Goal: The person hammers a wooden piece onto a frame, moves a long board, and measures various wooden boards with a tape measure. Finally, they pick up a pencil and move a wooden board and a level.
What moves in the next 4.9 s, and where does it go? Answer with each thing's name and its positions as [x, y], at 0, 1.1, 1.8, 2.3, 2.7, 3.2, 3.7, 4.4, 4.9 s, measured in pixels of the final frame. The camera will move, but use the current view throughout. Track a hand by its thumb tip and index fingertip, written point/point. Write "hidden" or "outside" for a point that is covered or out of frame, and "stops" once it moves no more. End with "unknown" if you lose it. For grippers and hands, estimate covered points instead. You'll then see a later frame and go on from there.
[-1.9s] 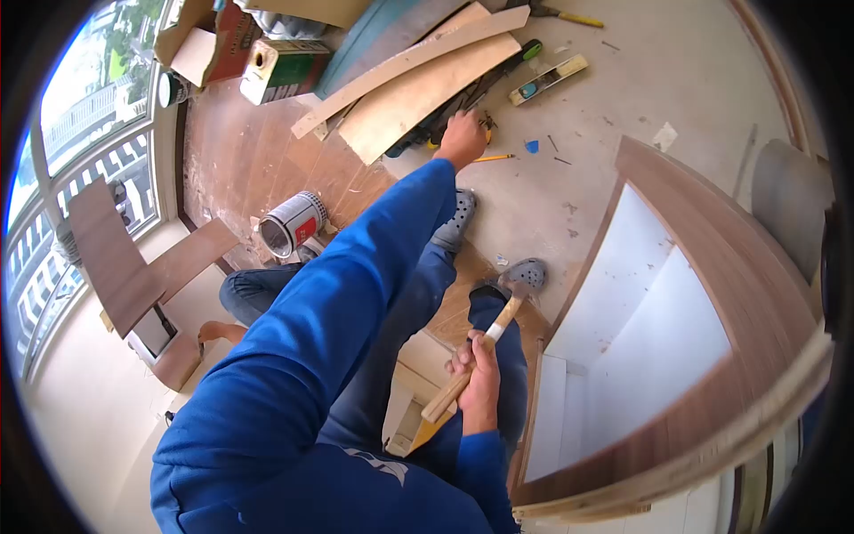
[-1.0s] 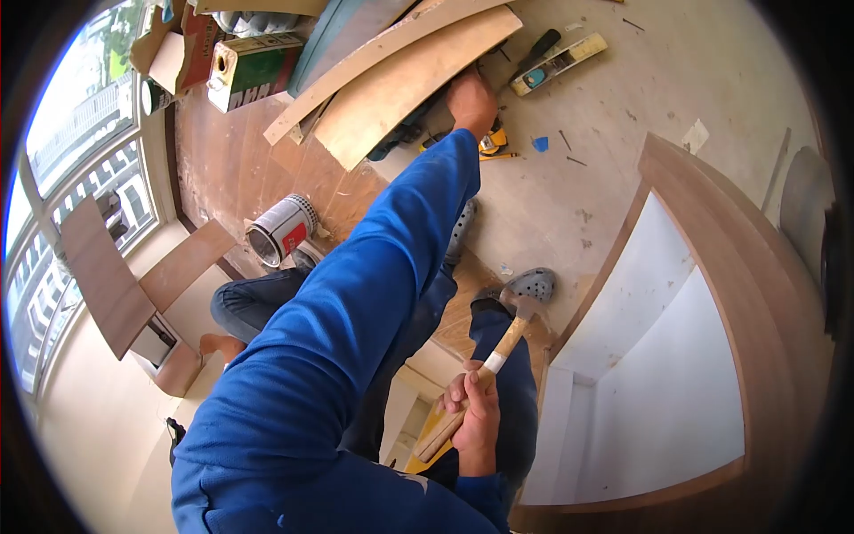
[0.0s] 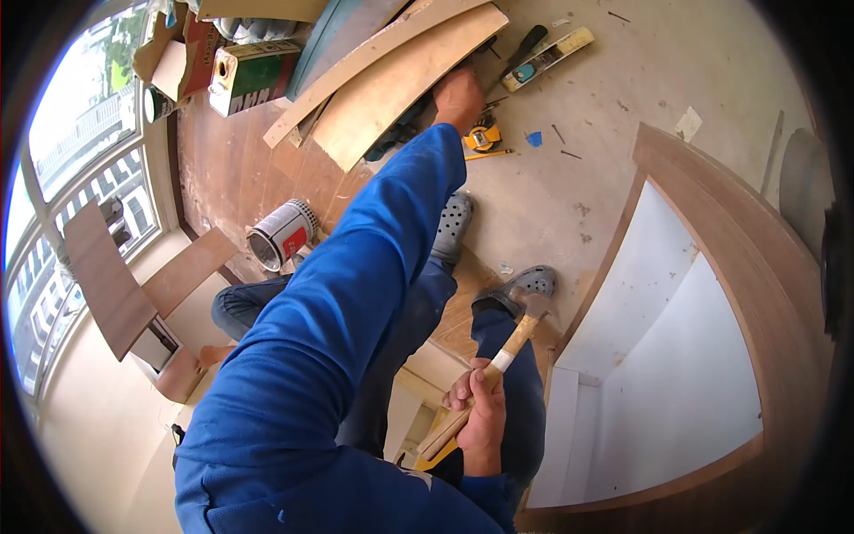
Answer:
claw hammer with wooden handle: [498, 366] outside outside outside outside outside outside outside outside
left hand: [473, 77]/[470, 72] outside outside outside outside outside outside/[683, 533] stops
right hand: [482, 366]/[476, 361] outside outside outside outside outside outside outside outside

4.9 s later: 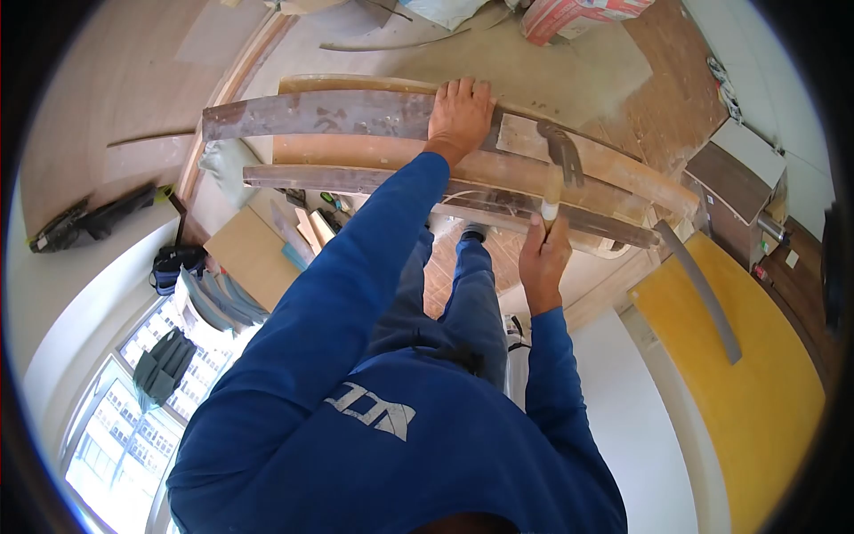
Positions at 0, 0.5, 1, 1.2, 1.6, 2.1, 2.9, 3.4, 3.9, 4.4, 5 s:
claw hammer with wooden handle: [551, 198] [551, 201] [549, 207] [532, 194] [549, 254] [567, 214] [577, 217] stops
long joined board, dark and light wood: [462, 124] [462, 124] [462, 124] [462, 124] [462, 124] [462, 124] [459, 112] [474, 88] [482, 63] [501, 119] [505, 151]
left hand: [493, 97]/[485, 80] [492, 96]/[485, 81] [491, 97]/[484, 83] [490, 97]/[484, 83] [504, 100]/[495, 78] [515, 160]/[535, 113] [481, 153]/[489, 101] [483, 140]/[499, 82] [447, 146]/[452, 100] [326, 436]/[337, 346] [336, 414]/[363, 344]
right hand: [533, 212]/[541, 211] [534, 208]/[545, 205] [530, 212]/[538, 217] [523, 214]/[532, 219] [561, 277]/[571, 266] [581, 230]/[588, 212] [665, 191]/[662, 183] [742, 174]/[737, 172] [805, 246]/[782, 222] unknown

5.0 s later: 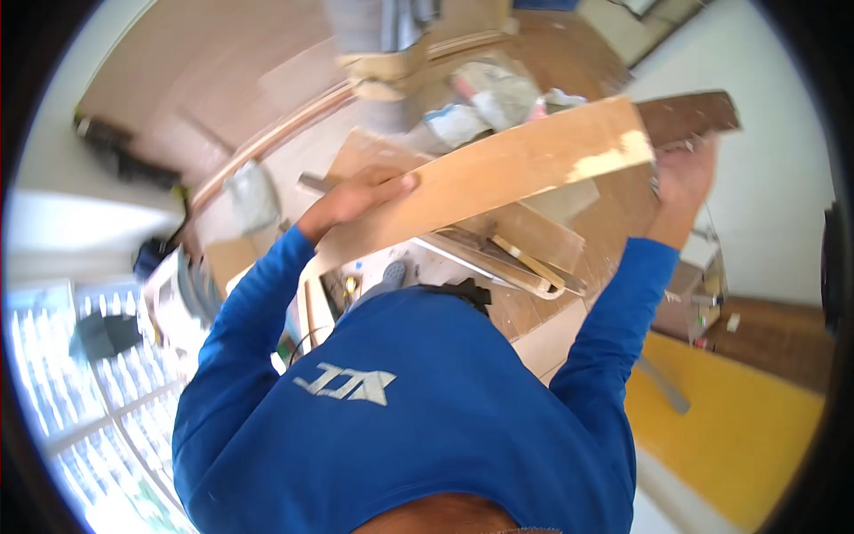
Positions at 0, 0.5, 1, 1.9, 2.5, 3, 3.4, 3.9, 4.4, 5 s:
long joined board, dark and light wood: [480, 178] [479, 161] [397, 109] [251, 277] [250, 125] [230, 60] [266, 17] [261, 11] [199, 43] [134, 124]
left hand: [414, 176]/[416, 190] [396, 177]/[400, 213] [302, 269]/[317, 258] [286, 360]/[264, 360] [260, 372]/[252, 367] [238, 350]/[235, 344] [190, 290]/[192, 290] [141, 223]/[143, 224] [135, 197]/[137, 200] [162, 228]/[167, 235]
right hand: [709, 130]/[688, 114] [674, 79]/[588, 14] [225, 155]/[229, 97] [208, 335]/[195, 320] [160, 178]/[167, 168] [94, 65]/[106, 35] [174, 8]/outside [180, 17]/[186, 13] [130, 72]/[135, 67] [95, 137]/[95, 135]

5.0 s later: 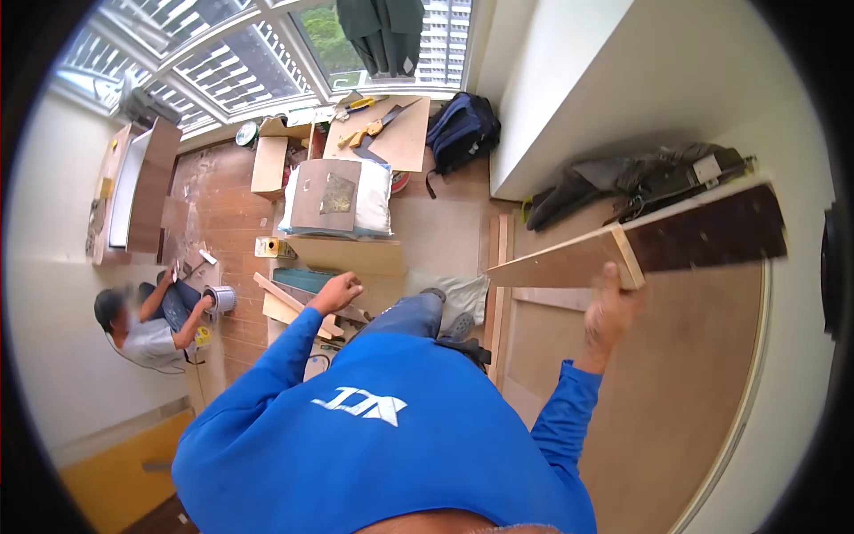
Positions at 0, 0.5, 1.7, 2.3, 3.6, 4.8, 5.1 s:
claw hammer with wooden handle: hidden hidden hidden hidden [227, 502] [238, 519] [232, 481]
long joined board, dark and light wood: [627, 254] [506, 60] [497, 37] hidden hidden hidden [462, 116]
left hand: [360, 287]/[355, 283] [338, 337]/[336, 336] [424, 356]/[422, 356] [440, 370]/[443, 371] [379, 498]/[385, 497] [335, 484]/[336, 478] [306, 452]/[323, 440]
right hand: [615, 264]/[630, 254] [525, 72]/[535, 70] [501, 54]/[504, 50] [447, 191]/[450, 191] [281, 451]/[280, 449] [218, 507]/[226, 509] [187, 468]/[202, 476]

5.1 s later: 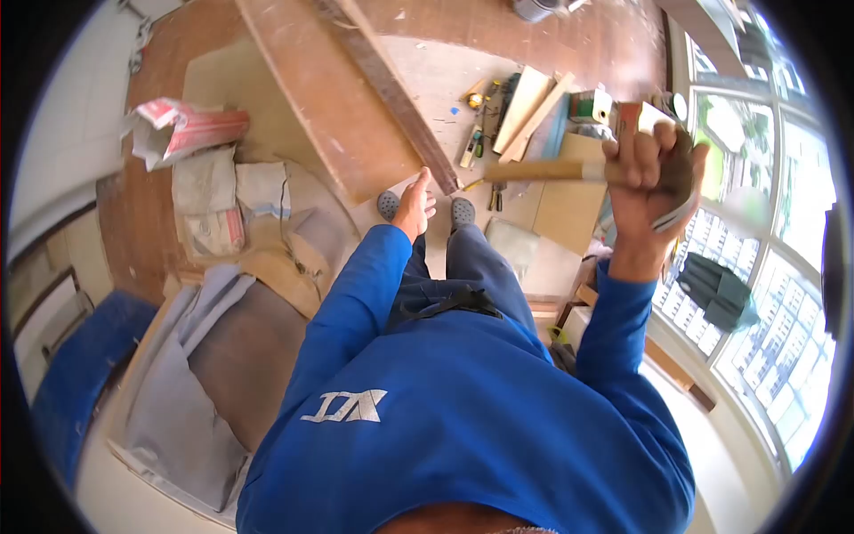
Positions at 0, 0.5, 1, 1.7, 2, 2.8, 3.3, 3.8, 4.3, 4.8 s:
claw hammer with wooden handle: [587, 171] [564, 334] [591, 319] [570, 320] [543, 337] [539, 363] [611, 288] [537, 197] [532, 187] [568, 200]
narrow dark wooden strip: [390, 87] [362, 81] [363, 79] [353, 71] [350, 72] [342, 82] stops
left hand: [423, 164]/[423, 176] [382, 181]/[386, 177] [394, 181]/[390, 185] [410, 194]/[401, 195] [400, 211]/[393, 206] [536, 263]/[512, 252] [558, 225]/[539, 212] [501, 218]/[488, 203] [510, 219]/[501, 208] [517, 211]/[506, 206]
right hand: [702, 145]/[662, 148] [567, 289]/[556, 308] [591, 277]/[577, 291] [572, 303]/[563, 310] [543, 320]/[537, 323] [532, 341]/[529, 345] [609, 245]/[603, 246] [548, 179]/[545, 180] [530, 171]/[524, 170] [570, 183]/[566, 191]

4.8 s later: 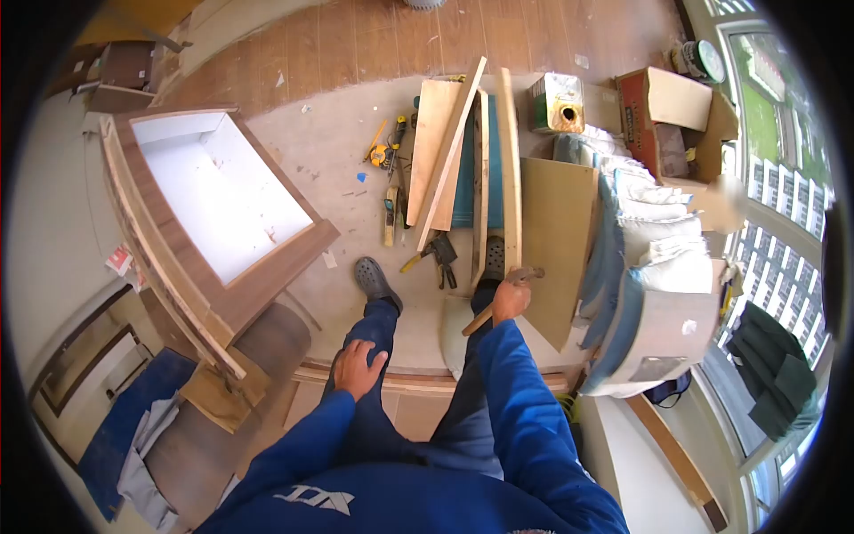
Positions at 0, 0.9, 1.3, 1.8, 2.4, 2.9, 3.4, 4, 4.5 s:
claw hammer with wooden handle: [494, 307] [270, 442] [394, 441] [506, 413] [561, 392] [496, 401] [506, 398] [502, 374] [527, 370]
pale wooden strip: [511, 171] [106, 257] [163, 297] [182, 265] [203, 340] [186, 322] stops
yellow tape measure: [379, 155] [379, 155] [379, 155] [379, 155] [379, 155] [379, 155] [379, 155] [379, 153] [367, 248]
left hand: [383, 352]/[372, 343] [146, 358]/[146, 346] [194, 370]/[186, 373] [215, 343]/[202, 345] [250, 411]/[235, 406] [298, 415]/[300, 396] [352, 263]/[341, 248] [377, 163]/[383, 141] [355, 238]/[350, 239]
right hand: [513, 264]/[512, 275] [219, 411]/[226, 377] [322, 394]/[365, 397] [489, 404]/[504, 401] [536, 403]/[542, 403] [475, 405]/[491, 406] [469, 374]/[475, 361] [499, 355]/[499, 353] [493, 355]/[493, 339]

